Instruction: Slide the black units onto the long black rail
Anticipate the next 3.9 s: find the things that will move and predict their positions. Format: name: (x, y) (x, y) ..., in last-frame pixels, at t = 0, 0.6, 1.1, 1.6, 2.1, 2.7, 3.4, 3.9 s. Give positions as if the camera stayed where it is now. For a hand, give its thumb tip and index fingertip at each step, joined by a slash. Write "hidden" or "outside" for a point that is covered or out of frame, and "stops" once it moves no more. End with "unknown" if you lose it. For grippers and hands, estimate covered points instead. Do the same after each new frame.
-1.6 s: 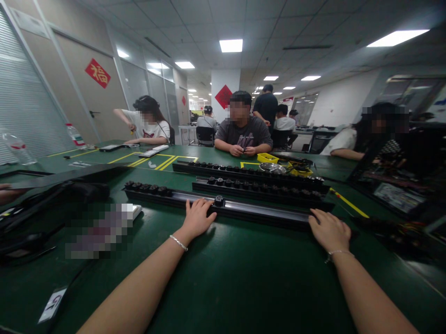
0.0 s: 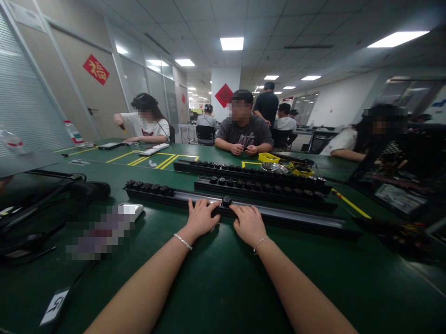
small black sliding unit: (226, 200) (228, 201) (231, 202) (233, 202) (236, 202) (237, 202) (240, 204) (242, 204)
right hand: (238, 219)/(230, 207) (239, 219)/(232, 207) (241, 218)/(234, 207) (242, 218)/(235, 208) (246, 218)/(239, 209) (247, 218)/(240, 209) (249, 217)/(243, 210) (251, 217)/(246, 211)

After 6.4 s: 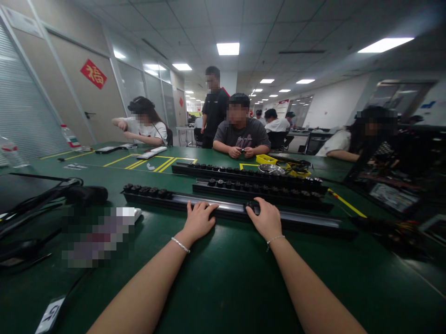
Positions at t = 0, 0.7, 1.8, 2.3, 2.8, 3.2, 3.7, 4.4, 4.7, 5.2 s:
small black sliding unit: (254, 206) (253, 206) (254, 206) (258, 207) (260, 207) (261, 207) (263, 207) (265, 207) stops
right hand: (250, 208)/(253, 201) (247, 206)/(249, 204) (250, 207)/(251, 205) (254, 207)/(255, 205) (255, 208)/(256, 205) (257, 208)/(258, 205) (259, 208)/(261, 204) (262, 209)/(263, 204) stops

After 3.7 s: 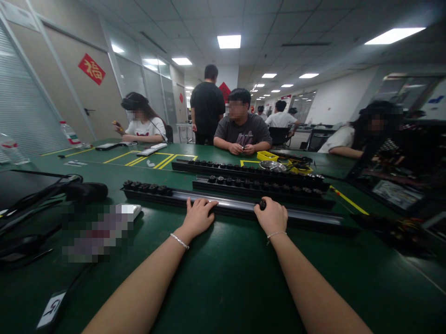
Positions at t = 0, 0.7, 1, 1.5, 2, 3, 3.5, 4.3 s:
small black sliding unit: (263, 204) (266, 204) (267, 204) (268, 205) (270, 204) (273, 205) (274, 204) (278, 204)
right hand: (259, 205)/(261, 201) (262, 206)/(263, 200) (264, 206)/(265, 201) (264, 206)/(267, 200) (266, 206)/(268, 201) (269, 207)/(272, 201) (271, 207)/(273, 201) (275, 207)/(277, 201)

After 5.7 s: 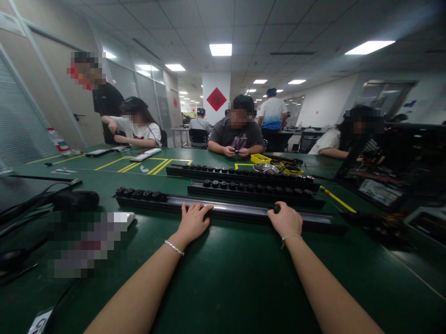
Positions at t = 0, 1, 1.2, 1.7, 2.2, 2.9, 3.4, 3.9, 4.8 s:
small black sliding unit: (277, 208) (281, 208) (282, 208) (284, 207) (285, 208) (289, 210) (291, 210) (293, 211) (296, 211)
right hand: (273, 209)/(275, 205) (278, 211)/(279, 202) (279, 211)/(280, 202) (281, 211)/(282, 202) (282, 211)/(283, 202) (283, 211)/(287, 208) (285, 211)/(287, 212) (287, 211)/(293, 205) (291, 211)/(296, 205)

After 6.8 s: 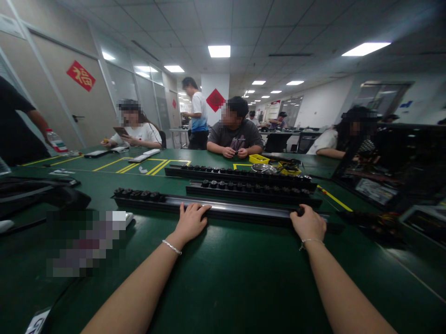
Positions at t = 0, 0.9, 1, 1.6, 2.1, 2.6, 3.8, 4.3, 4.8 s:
small black sliding unit: (301, 212) (305, 212) (306, 212) (309, 211) (309, 211) (313, 212) (320, 213) (322, 213) (324, 215)
right hand: (295, 212)/(300, 207) (300, 212)/(306, 207) (299, 212)/(306, 207) (302, 213)/(308, 208) (303, 213)/(309, 209) (306, 214)/(312, 210) (311, 214)/(318, 211) (313, 214)/(320, 211) (316, 215)/(324, 211)

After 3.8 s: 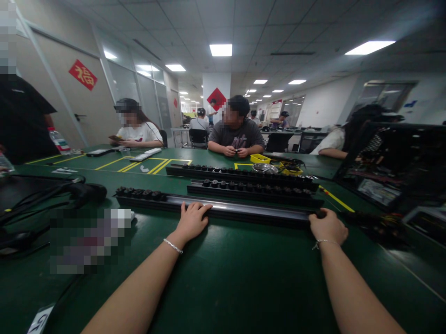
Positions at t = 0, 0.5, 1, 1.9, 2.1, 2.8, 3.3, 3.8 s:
small black sliding unit: (321, 213) (324, 214) (326, 215) (329, 216) (331, 216) (333, 216) (335, 217) (339, 217)
right hand: (313, 214)/(319, 211) (315, 214)/(322, 212) (317, 215)/(326, 212) (321, 214)/(327, 213) (321, 215)/(332, 214) (324, 214)/(337, 213) (326, 214)/(340, 214) (328, 215)/(343, 215)

